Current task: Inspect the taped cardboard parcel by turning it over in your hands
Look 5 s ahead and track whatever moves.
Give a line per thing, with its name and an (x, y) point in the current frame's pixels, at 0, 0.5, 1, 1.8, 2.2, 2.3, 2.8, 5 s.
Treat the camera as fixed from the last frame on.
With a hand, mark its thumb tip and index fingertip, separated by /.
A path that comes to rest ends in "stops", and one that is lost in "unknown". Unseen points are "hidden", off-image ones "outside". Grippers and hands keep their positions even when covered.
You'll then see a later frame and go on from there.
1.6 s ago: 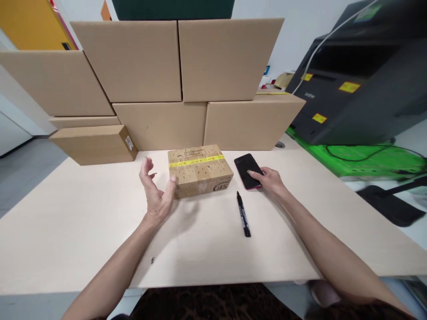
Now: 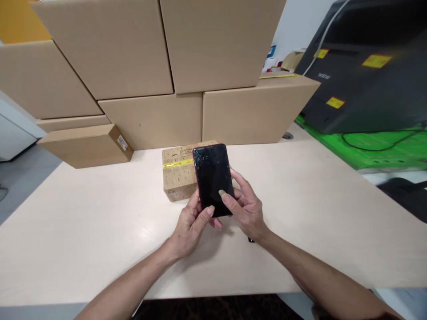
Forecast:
cardboard parcel with yellow tape: (180, 172) (180, 172) (180, 172) (180, 172) (180, 172) (180, 172) (195, 162) (207, 168)
black smartphone with red edge: (214, 180) (217, 179) (253, 154) (249, 165) stops
left hand: (215, 207)/(213, 182) (217, 204)/(216, 180) (212, 208)/(208, 178) (209, 207)/(210, 185) (165, 177)/(159, 162) (155, 172)/(147, 159) (171, 169)/(165, 158) (182, 188)/(162, 152)
right hand: (222, 194)/(225, 170) (222, 196)/(228, 168) (250, 158)/(259, 161) (248, 168)/(259, 168) (251, 163)/(258, 166) (249, 160)/(254, 164) (233, 177)/(225, 161) (223, 206)/(232, 154)

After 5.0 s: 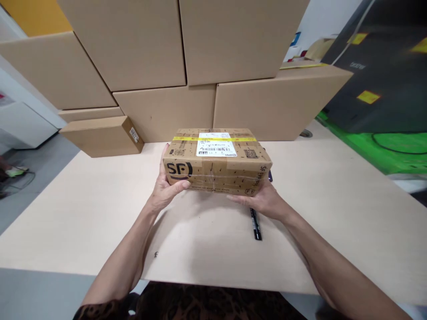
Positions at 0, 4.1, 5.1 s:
cardboard parcel with yellow tape: (217, 161) (225, 170) (213, 166)
left hand: (190, 180)/(171, 144) (186, 188)/(186, 154) (177, 167)/(183, 156)

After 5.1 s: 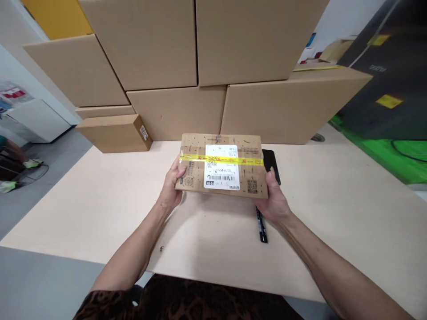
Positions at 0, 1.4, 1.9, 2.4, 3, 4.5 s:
cardboard parcel with yellow tape: (222, 165) (222, 188) (234, 188) (247, 172) (242, 174) (232, 173)
left hand: (186, 165)/(191, 154) (180, 158)/(198, 161) (189, 164)/(187, 147) (206, 189)/(195, 155) (208, 187)/(198, 152) (184, 165)/(189, 149)
right hand: (263, 171)/(246, 162) (239, 211)/(264, 184) unknown

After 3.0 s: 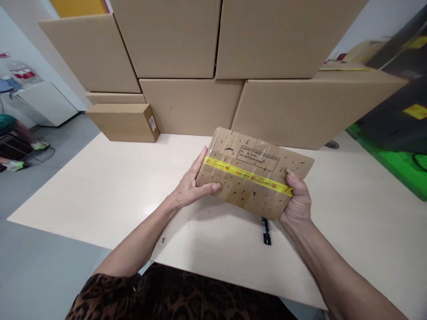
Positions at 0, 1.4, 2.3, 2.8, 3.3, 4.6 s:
cardboard parcel with yellow tape: (252, 173) (242, 171) (241, 169) (241, 172) (233, 172) (233, 184)
left hand: (217, 183)/(207, 147) (193, 158)/(198, 143) (213, 194)/(194, 147) (186, 161)/(195, 148) (249, 226)/(260, 186) (219, 154)/(206, 137)
right hand: (284, 172)/(273, 165) (265, 199)/(285, 156) (265, 189)/(279, 161) (244, 205)/(293, 157) (236, 211)/(285, 167) (230, 213)/(268, 172)

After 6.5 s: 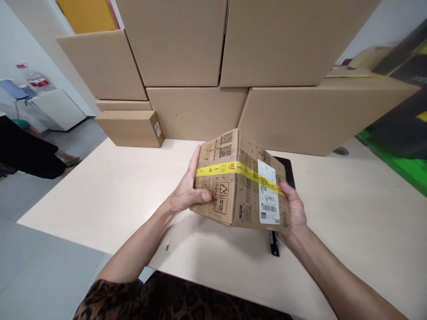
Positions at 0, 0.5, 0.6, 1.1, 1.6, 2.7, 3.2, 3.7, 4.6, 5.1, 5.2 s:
cardboard parcel with yellow tape: (240, 180) (244, 181) (243, 181) (252, 197) (249, 193) (239, 185) (266, 186) (273, 184) (266, 186) (259, 180) (258, 179)
left hand: (210, 190)/(206, 144) (225, 219)/(231, 165) (218, 198)/(225, 157) (207, 164)/(207, 148) (216, 177)/(207, 153) (208, 152)/(203, 152) (227, 206)/(213, 153) (243, 212)/(236, 180) (224, 197)/(234, 174) (220, 192)/(241, 182) (220, 193)/(241, 184)
right hand: (274, 182)/(266, 181) (269, 179)/(255, 181) (271, 178)/(257, 182) (322, 190)/(296, 166) (281, 192)/(288, 179) (248, 223)/(297, 166) (302, 188)/(305, 160) (315, 186)/(318, 172) (301, 173)/(294, 167) (283, 176)/(286, 167) (281, 177)/(284, 166)

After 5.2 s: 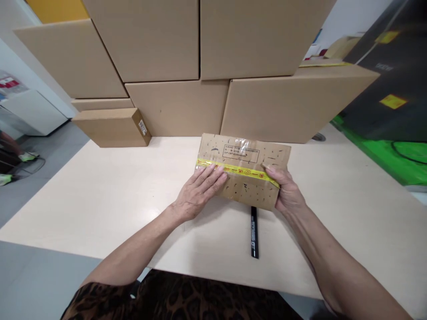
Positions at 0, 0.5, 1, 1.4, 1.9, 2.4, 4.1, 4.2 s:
cardboard parcel with yellow tape: (243, 171) (232, 162) (225, 155) (219, 154) (223, 163) (219, 158) (229, 151) (236, 154)
left hand: (209, 187)/(226, 176) (210, 185)/(220, 175) (212, 183)/(213, 162) (208, 182)/(205, 158) (207, 187)/(201, 161) (205, 186)/(199, 158) (197, 164)/(193, 146) (198, 168)/(194, 161)
right hand: (263, 167)/(266, 156) (268, 167)/(266, 152) (258, 176)/(259, 157) (241, 191)/(251, 157) (253, 176)/(266, 144) (257, 163)/(254, 144) (249, 173)/(246, 161) (256, 175)/(252, 161)

